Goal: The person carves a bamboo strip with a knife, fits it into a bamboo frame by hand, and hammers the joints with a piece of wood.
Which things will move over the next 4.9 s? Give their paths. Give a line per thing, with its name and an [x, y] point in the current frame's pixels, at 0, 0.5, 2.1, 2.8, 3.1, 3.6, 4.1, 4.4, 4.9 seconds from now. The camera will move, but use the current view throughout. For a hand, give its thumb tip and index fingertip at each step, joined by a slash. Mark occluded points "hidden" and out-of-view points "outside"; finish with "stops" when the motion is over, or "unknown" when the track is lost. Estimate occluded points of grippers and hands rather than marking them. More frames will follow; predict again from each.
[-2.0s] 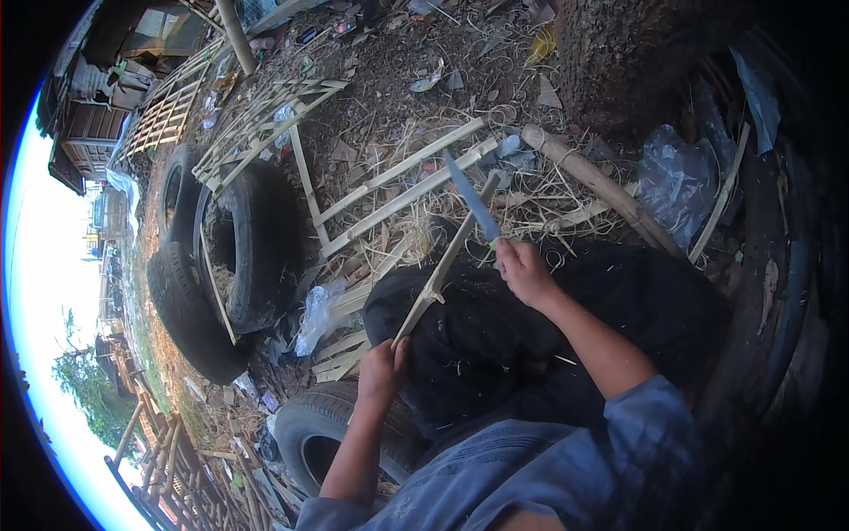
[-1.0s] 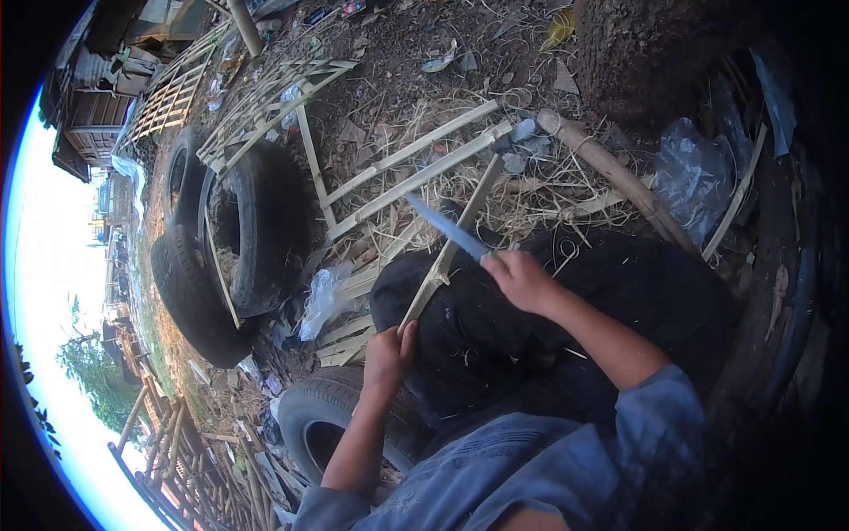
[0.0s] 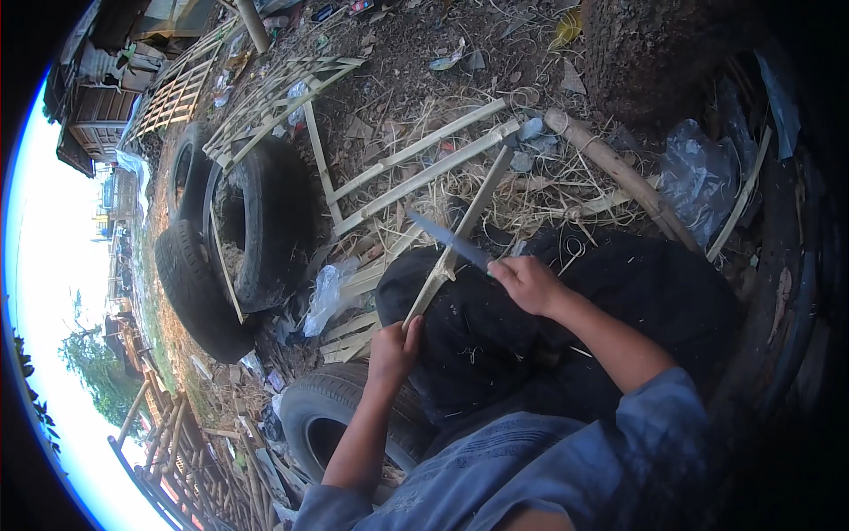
green-handled knife: [468, 252] [481, 233] [479, 242] [463, 248] [453, 247] [583, 164] [669, 172] [601, 199] [596, 157]
carved bamboo strip: [450, 254] [453, 254] [447, 254] [441, 268] [439, 275] [418, 271] [437, 228] [475, 158] [529, 128]
left hand: [418, 318]/[409, 338] [419, 319]/[412, 339] [416, 316]/[411, 342] [421, 308]/[421, 344] [426, 312]/[424, 339] [414, 300]/[423, 335] [422, 274]/[437, 303] [493, 167]/[502, 172] [523, 137]/[526, 137]
right hand: [490, 264]/[501, 279] [493, 255]/[507, 279] [498, 252]/[513, 267] [475, 264]/[489, 257] [474, 265]/[499, 262] [591, 186]/[598, 192] [649, 203]/[646, 218] [589, 242]/[597, 249] [568, 209]/[587, 205]

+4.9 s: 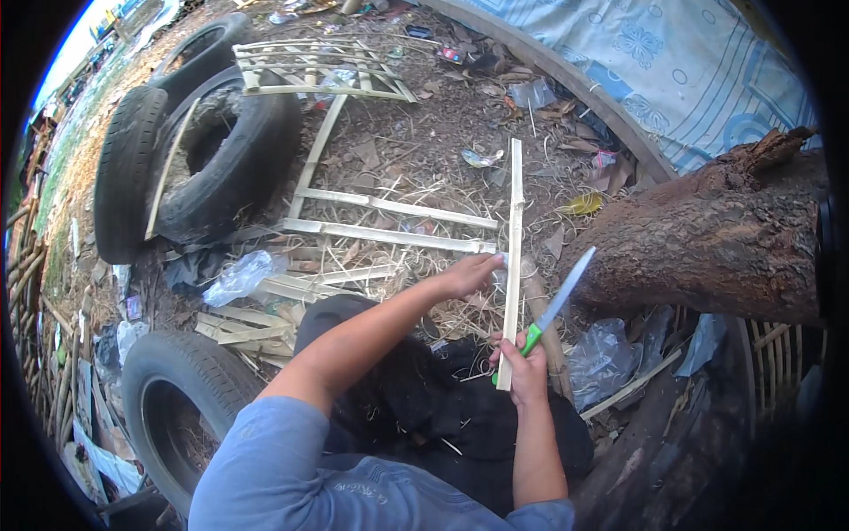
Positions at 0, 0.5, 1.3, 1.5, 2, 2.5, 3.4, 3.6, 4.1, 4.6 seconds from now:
green-handled knife: [547, 316] [536, 213] [518, 215] [521, 212] [516, 221] [502, 235] [498, 236] [504, 239] [514, 234] [518, 214]
carved bamboo strip: [513, 265] [518, 184] [514, 188] [509, 190] [506, 194] [501, 202] [497, 204] [502, 205] [505, 204] [498, 195]
left hand: [500, 266]/[497, 263] [451, 261]/[458, 249] [447, 267]/[449, 254] [449, 272]/[447, 253] [463, 267]/[448, 231] [464, 274]/[446, 236] [457, 287]/[464, 224] [463, 288]/[467, 222] [471, 298]/[482, 227] [480, 267]/[490, 226]
right hand: [503, 339]/[518, 344] [506, 232]/[515, 235] [502, 242]/[509, 239] [502, 240]/[512, 237] [495, 246]/[495, 239] [489, 263]/[492, 256] [486, 267]/[491, 259] [488, 269]/[492, 261] [497, 265]/[498, 253] [503, 245]/[507, 240]

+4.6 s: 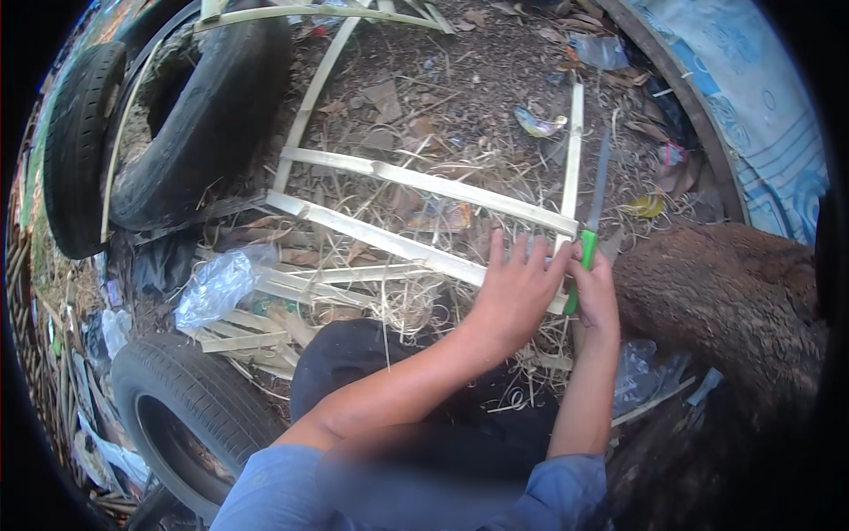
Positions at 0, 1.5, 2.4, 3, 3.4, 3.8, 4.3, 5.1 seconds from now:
green-handled knife: [593, 223] [596, 380] stops
carved bamboo strip: [570, 190] hidden [197, 198] [264, 245] [272, 286] [344, 259] [403, 156] [510, 154]
partial bamboo frame: [387, 171] [300, 7] [354, 195] [355, 214] [429, 270] [531, 298] [582, 184] [568, 158]
right hand: [566, 259]/[572, 253] [585, 384]/[595, 380] [484, 285]/[497, 274] [472, 243]/[477, 233] [591, 267]/[614, 244] [662, 302]/[660, 291] [707, 154]/[710, 152] [506, 267]/[502, 255]

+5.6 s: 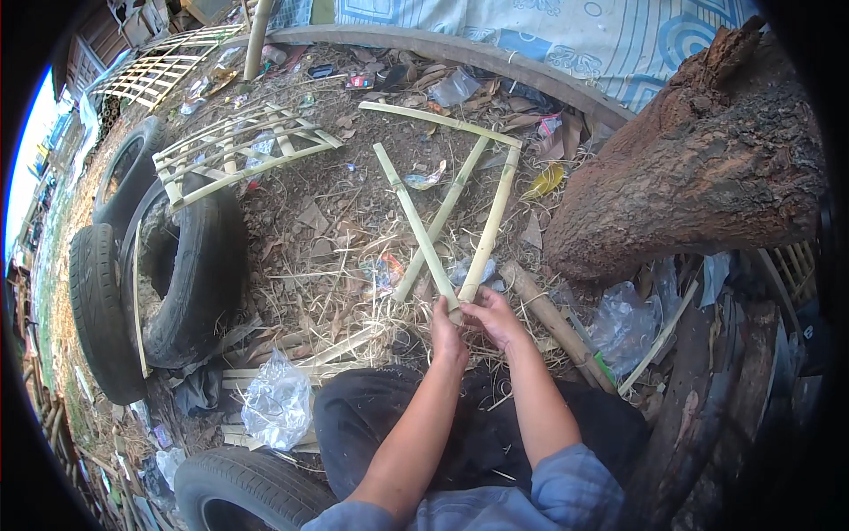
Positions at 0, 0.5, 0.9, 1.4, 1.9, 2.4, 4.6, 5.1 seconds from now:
carved bamboo strip: [415, 223] [386, 236] [356, 255] [361, 256] [358, 251] [367, 255] stops
left hand: [442, 296]/[456, 289] [426, 290]/[436, 277] [419, 293]/[425, 284] [420, 295]/[426, 290] [432, 291]/[436, 295] [449, 296]/[450, 305] [415, 298]/[401, 286] [423, 298]/[400, 281]

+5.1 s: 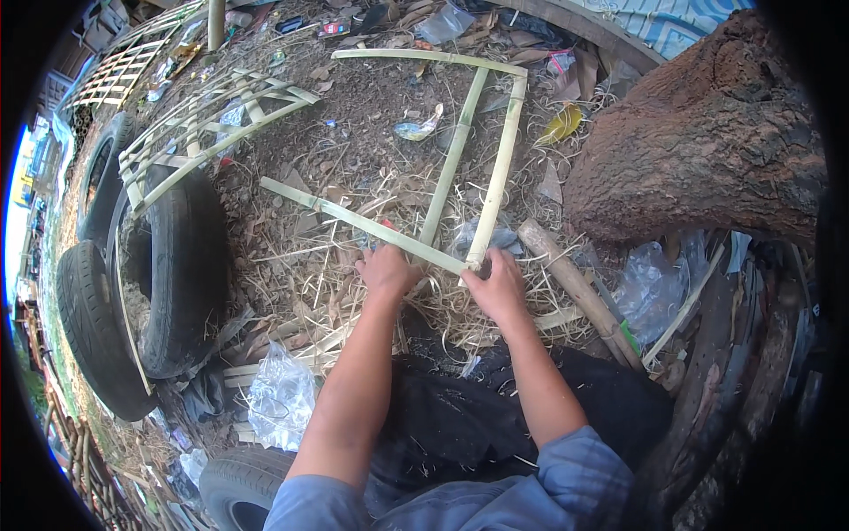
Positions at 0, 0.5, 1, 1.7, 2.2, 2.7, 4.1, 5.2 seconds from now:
left hand: [429, 266]/[401, 248] [414, 258]/[390, 251] [423, 281]/[404, 260] [455, 289]/[437, 266] [458, 291]/[443, 274] [460, 289]/[444, 277] [420, 261]/[422, 250] [426, 263]/[431, 252]
right hand: [464, 272]/[489, 256] [458, 270]/[472, 260] [462, 268]/[472, 255] [462, 262]/[468, 253] [466, 264]/[472, 256] [472, 253]/[477, 244] [473, 256]/[472, 249] [472, 254]/[471, 250]

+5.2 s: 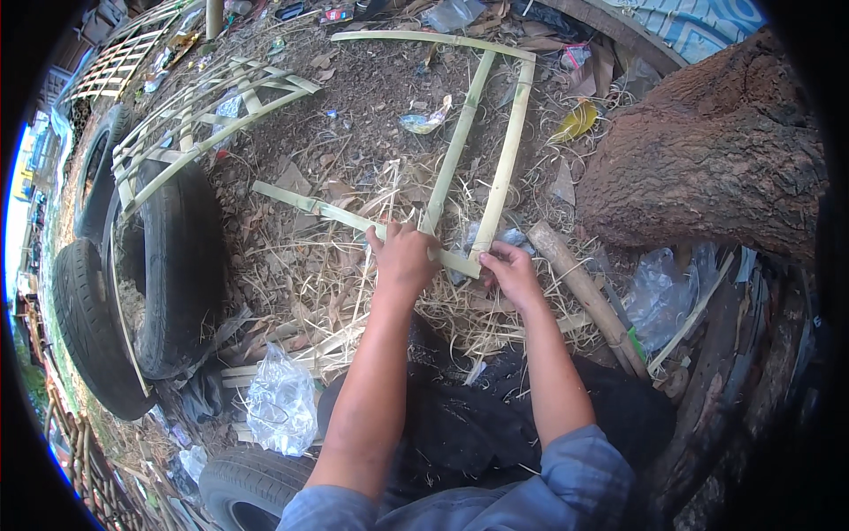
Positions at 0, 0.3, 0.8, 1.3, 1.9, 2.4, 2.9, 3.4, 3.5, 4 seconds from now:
left hand: [430, 264]/[436, 253] [432, 264]/[438, 253] [437, 269]/[438, 253] [435, 265]/[436, 253] [431, 275]/[428, 237] [408, 278]/[387, 253] [425, 285]/[398, 252] [425, 284]/[398, 258] [431, 283]/[410, 259] [442, 282]/[432, 257]
right hand: [478, 255]/[477, 250] [477, 255]/[478, 248] [477, 256]/[484, 246] [478, 269]/[486, 262] [473, 273]/[489, 257] [474, 272]/[488, 253] [472, 271]/[476, 261] stops

